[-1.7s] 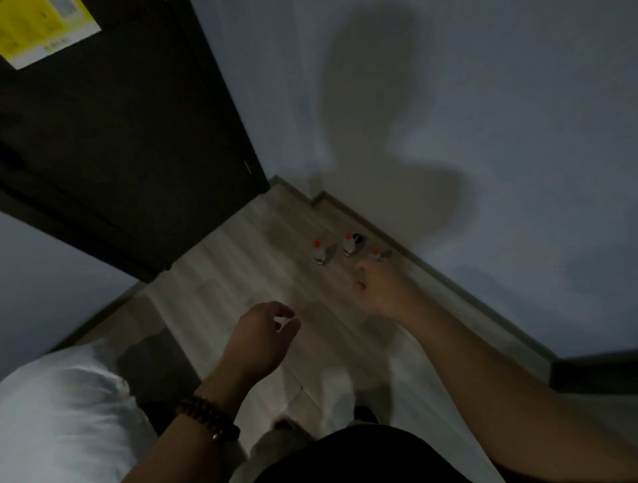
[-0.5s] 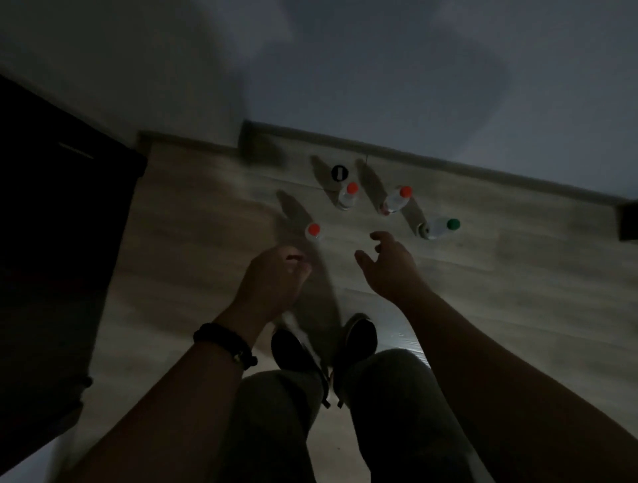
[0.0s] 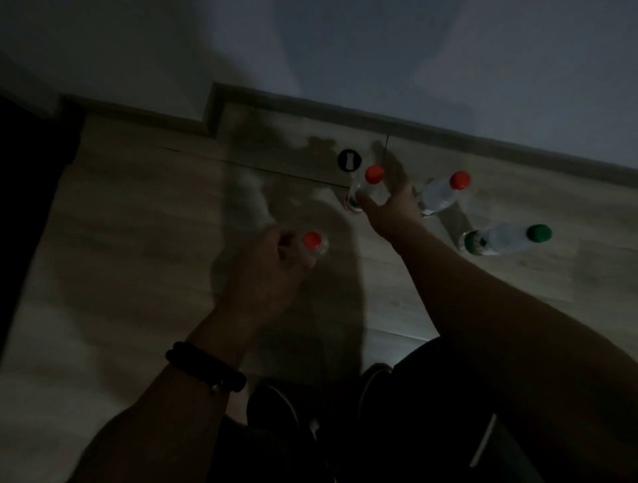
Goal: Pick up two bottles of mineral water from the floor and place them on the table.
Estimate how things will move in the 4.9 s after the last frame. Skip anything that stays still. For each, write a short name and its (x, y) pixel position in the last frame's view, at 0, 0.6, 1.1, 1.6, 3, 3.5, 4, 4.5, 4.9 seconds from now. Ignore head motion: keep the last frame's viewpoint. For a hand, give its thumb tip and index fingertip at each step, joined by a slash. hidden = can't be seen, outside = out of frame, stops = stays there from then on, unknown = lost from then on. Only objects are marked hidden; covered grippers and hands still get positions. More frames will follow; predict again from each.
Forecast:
red-capped water bottle: (314, 244) (316, 242) (316, 235) (329, 224) hidden hidden hidden hidden hidden
red-capped water bottle: (364, 189) (358, 184) (374, 175) (388, 207) hidden hidden hidden hidden hidden
left hand: (313, 256)/(299, 236) (321, 262)/(311, 213) (328, 250)/(328, 227) (354, 204)/(343, 202) unknown
right hand: (355, 194)/(396, 173) (349, 157)/(359, 164) (371, 144)/(378, 154) (383, 155)/(383, 165) unknown

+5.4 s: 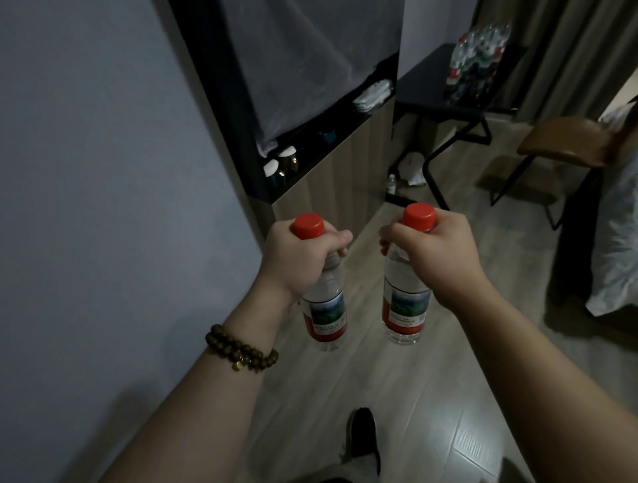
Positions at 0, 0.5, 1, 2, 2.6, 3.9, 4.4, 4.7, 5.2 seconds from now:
red-capped water bottle: (322, 286) (392, 178) (455, 123) (500, 49) (518, 30) (486, 40) stops
red-capped water bottle: (408, 279) (456, 181) (507, 126) (544, 49) (548, 26) (493, 37) (487, 45) stops
left hand: (349, 234)/(342, 249) (416, 144)/(408, 156) (475, 98)/(468, 107) (513, 32)/(509, 37) (523, 14)/(521, 19) (491, 26)/(487, 35) (491, 32)/(488, 36) (491, 33)/(489, 37) (490, 32)/(484, 41)
right hand: (384, 229)/(397, 236) (442, 141)/(448, 147) (501, 92)/(503, 103) (540, 24)/(542, 31) (541, 11)/(544, 15) (486, 29)/(485, 35) (483, 38)/(478, 44) stops

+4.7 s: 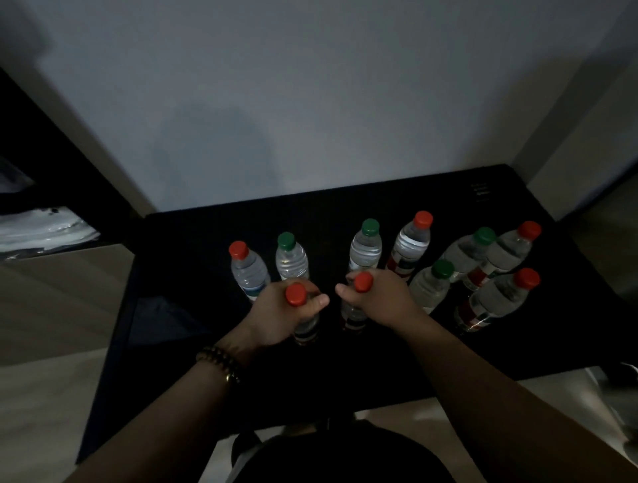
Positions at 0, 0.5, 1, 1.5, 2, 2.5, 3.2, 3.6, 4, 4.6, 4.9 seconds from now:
left hand: (328, 298)/(320, 302) (332, 293)/(324, 293) (276, 295)/(261, 270) outside outside outside outside outside outside outside outside
right hand: (335, 285)/(345, 280) (337, 291)/(343, 274) (290, 246)/(293, 246) outside/(6, 397) outside outside outside outside outside outside outside

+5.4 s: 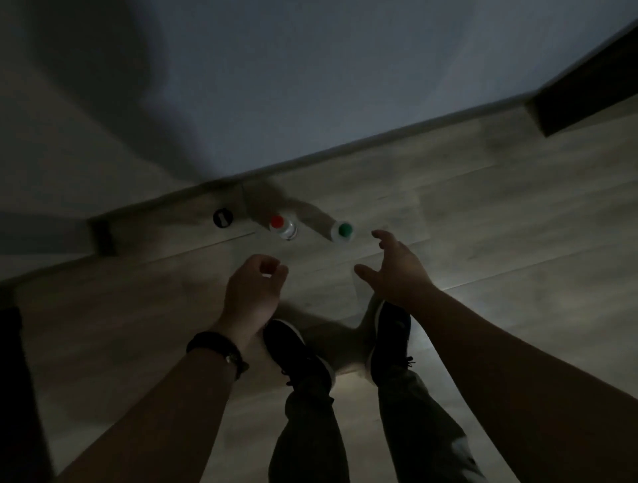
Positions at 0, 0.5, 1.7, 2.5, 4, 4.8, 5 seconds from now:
red-capped water bottle: (283, 227) (283, 227) (306, 280) hidden hidden hidden hidden
green-capped water bottle: (342, 231) (342, 231) (590, 208) hidden hidden hidden hidden
left hand: (283, 265)/(278, 265) (301, 242)/(283, 227) unknown
right hand: (354, 269)/(374, 232) (330, 243)/(356, 216) unknown

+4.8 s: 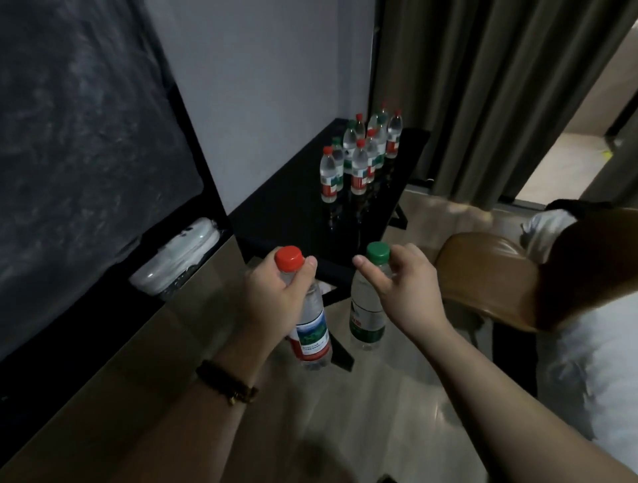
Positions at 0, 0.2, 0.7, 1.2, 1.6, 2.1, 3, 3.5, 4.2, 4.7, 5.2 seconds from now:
red-capped water bottle: (305, 311) (332, 256) (343, 186) (351, 173) (361, 167) (360, 171) (357, 183) stops
green-capped water bottle: (370, 298) (382, 251) (383, 194) (374, 183) (380, 178) (381, 171) stops
left hand: (309, 262)/(304, 270) (337, 206)/(330, 213) (350, 149)/(344, 159) (358, 139)/(352, 152) (368, 137)/(361, 146) (368, 144)/(364, 152) (365, 162)/(359, 165) (358, 157)/(348, 153) (346, 156)/(344, 149) (362, 163)/(352, 159) (359, 161)/(351, 162)
right hand: (358, 260)/(378, 269) (376, 208)/(392, 211) (378, 148)/(385, 158) (371, 145)/(377, 148) (382, 143)/(387, 147) (385, 141)/(390, 143) (376, 132)/(372, 123) (360, 131)/(353, 125) (336, 134)/(323, 130) (336, 142)/(318, 137) (333, 153)/(318, 153)

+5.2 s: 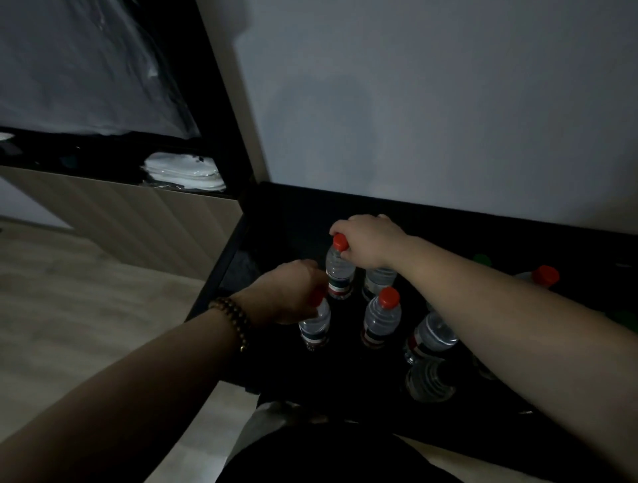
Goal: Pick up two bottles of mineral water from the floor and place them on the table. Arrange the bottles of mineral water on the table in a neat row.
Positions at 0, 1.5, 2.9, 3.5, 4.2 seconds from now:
red-capped water bottle: (315, 319) (306, 168) (309, 164) stops
red-capped water bottle: (340, 267) (333, 173) (335, 161) (332, 173) (332, 173)
left hand: (320, 306)/(320, 293) (303, 142)/(305, 140) (330, 163)/(334, 143) (402, 248)/(398, 241) (407, 316)/(405, 300)
right hand: (342, 254)/(330, 230) (326, 148)/(336, 137) (372, 171)/(373, 162) (429, 244)/(438, 244) (434, 294)/(448, 286)

